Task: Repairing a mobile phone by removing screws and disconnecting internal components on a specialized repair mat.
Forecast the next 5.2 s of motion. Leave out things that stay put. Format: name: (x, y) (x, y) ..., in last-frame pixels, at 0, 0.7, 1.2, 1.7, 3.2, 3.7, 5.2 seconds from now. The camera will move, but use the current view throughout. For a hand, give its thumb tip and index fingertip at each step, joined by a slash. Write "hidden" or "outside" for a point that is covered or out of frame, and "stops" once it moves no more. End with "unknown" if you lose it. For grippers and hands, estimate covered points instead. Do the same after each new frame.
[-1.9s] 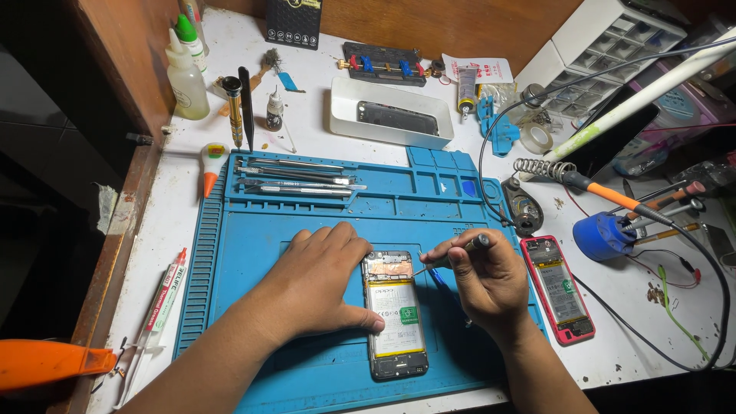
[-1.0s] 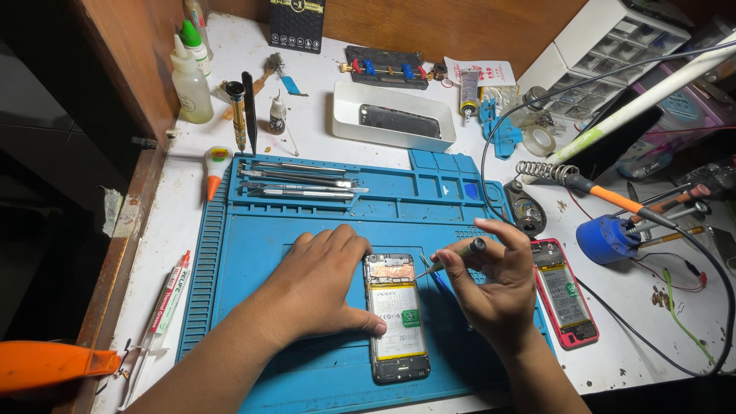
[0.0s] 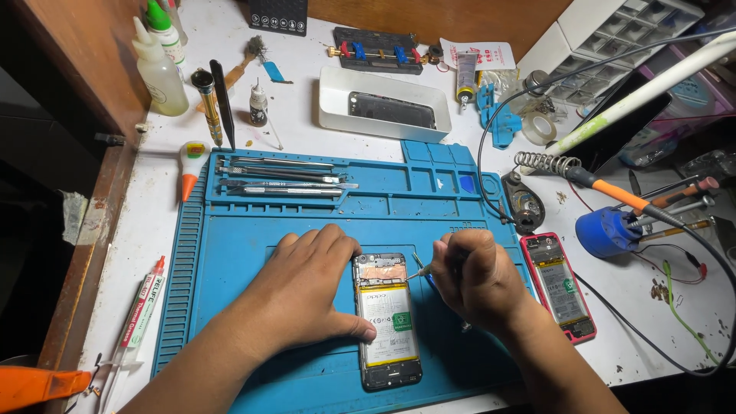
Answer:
green-handled precision screwdriver: (435, 266) (434, 255) (431, 257) (445, 266) (445, 265) (444, 266) (408, 193)
left hand: (374, 344)/(353, 265) (419, 280)/(430, 270) (432, 272)/(414, 284) (438, 274)/(432, 268) (449, 284)/(450, 266) (443, 282)/(450, 267) (416, 220)/(411, 207)
right hand: (436, 253)/(454, 250) (434, 251)/(449, 258) (430, 257)/(436, 253) (453, 253)/(445, 234) (455, 258)/(450, 233) (455, 258)/(451, 231) (436, 276)/(425, 274)

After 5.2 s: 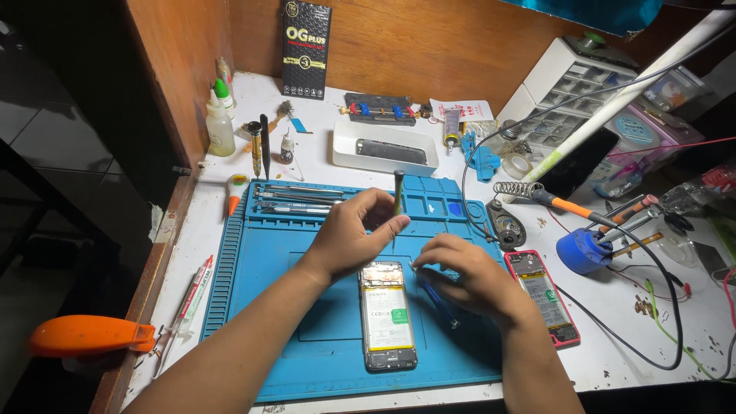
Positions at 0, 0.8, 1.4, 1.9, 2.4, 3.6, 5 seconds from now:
green-handled precision screwdriver: (398, 200) (345, 160) (351, 164) (356, 169) (390, 223) (395, 226) (381, 229)
left hand: (404, 219)/(401, 212) (358, 172)/(350, 174) (362, 177)/(355, 178) (363, 183)/(362, 183) (393, 250)/(387, 236) (382, 251)/(381, 240) (375, 252)/(388, 237)
right hand: (423, 267)/(415, 265) (408, 294)/(417, 293) (408, 265)/(403, 263) (382, 217)/(379, 216) (392, 221)/(389, 195) (387, 233)/(387, 213) (384, 228)/(369, 212)

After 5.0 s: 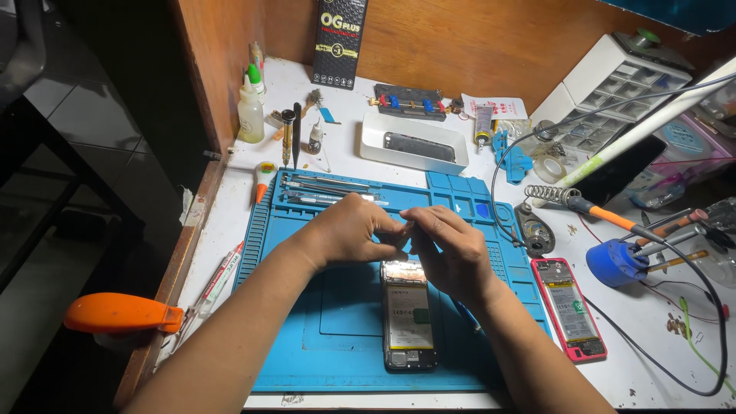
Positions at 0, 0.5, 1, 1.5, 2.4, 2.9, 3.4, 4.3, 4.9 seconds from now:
green-handled precision screwdriver: (408, 229) (405, 230) (407, 230) (408, 227) (399, 244) (394, 253) (396, 250) (401, 263) hidden
left hand: (400, 252)/(414, 238) (402, 255)/(401, 241) (402, 252)/(400, 244) (406, 253)/(415, 248) (394, 264)/(388, 252) (364, 256)/(369, 249) (371, 258)/(380, 256) (375, 270)/(392, 266) (377, 274)/(393, 271)
right hand: (412, 228)/(399, 211) (406, 230)/(399, 210) (402, 238)/(397, 210) (414, 226)/(399, 211) (401, 239)/(427, 246) (393, 247)/(421, 257) (393, 250)/(407, 253) (400, 265)/(415, 272) (413, 271)/(423, 273)

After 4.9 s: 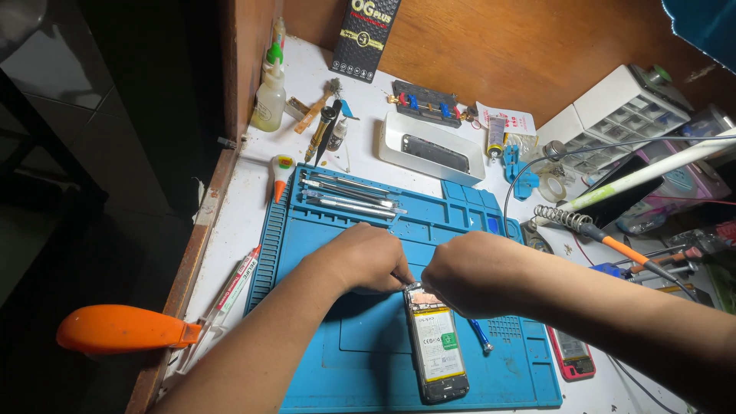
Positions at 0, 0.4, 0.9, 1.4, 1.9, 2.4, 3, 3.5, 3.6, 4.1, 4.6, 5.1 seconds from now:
right hand: (448, 288)/(455, 290) (454, 291)/(453, 285) (456, 290)/(457, 285) (442, 276)/(454, 270) (435, 276)/(448, 274) (445, 278)/(455, 274) (449, 276)/(457, 271) (450, 272)/(445, 271) (455, 269)/(453, 269) (447, 274)/(449, 271) (441, 278)/(438, 275) (442, 272)/(437, 273)

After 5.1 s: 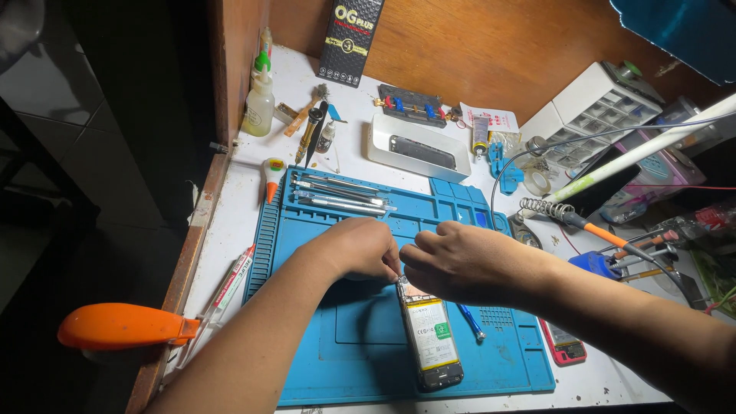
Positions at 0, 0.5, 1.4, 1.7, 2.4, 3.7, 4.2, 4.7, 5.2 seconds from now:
green-handled precision screwdriver: hidden hidden hidden (430, 262) (523, 254) (532, 261) (531, 264) (480, 292) (453, 257)
left hand: (392, 277)/(399, 275) (393, 278)/(398, 276) (393, 278)/(397, 277) (395, 278)/(400, 275) (404, 277)/(396, 277) (392, 218)/(386, 219) (393, 215)/(390, 218) (399, 275)/(404, 272) (402, 273)/(407, 272)
right hand: (433, 265)/(429, 266) (433, 270)/(431, 271) (435, 271)/(429, 277) (454, 269)/(445, 275) (513, 254)/(516, 244) (519, 261)/(526, 250) (517, 262)/(525, 252) (474, 294)/(460, 277) (446, 265)/(458, 245)

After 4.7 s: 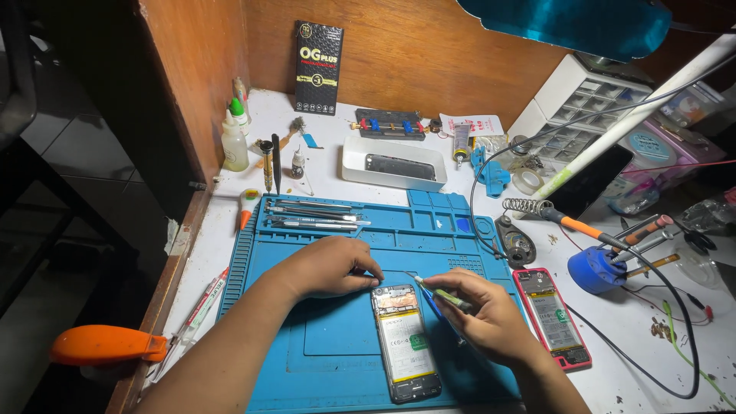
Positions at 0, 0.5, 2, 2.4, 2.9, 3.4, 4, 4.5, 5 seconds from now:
green-handled precision screwdriver: (446, 297) (414, 263) (403, 268) (406, 267) (387, 280) (392, 283) (389, 282) (386, 281) (374, 280)
right hand: (439, 299)/(426, 283) (408, 272)/(418, 251) (396, 277)/(408, 254) (392, 278)/(404, 266) (387, 275)/(410, 290) (393, 285)/(425, 291) (383, 287)/(390, 277) (391, 283)/(412, 280) (382, 293)/(400, 280)

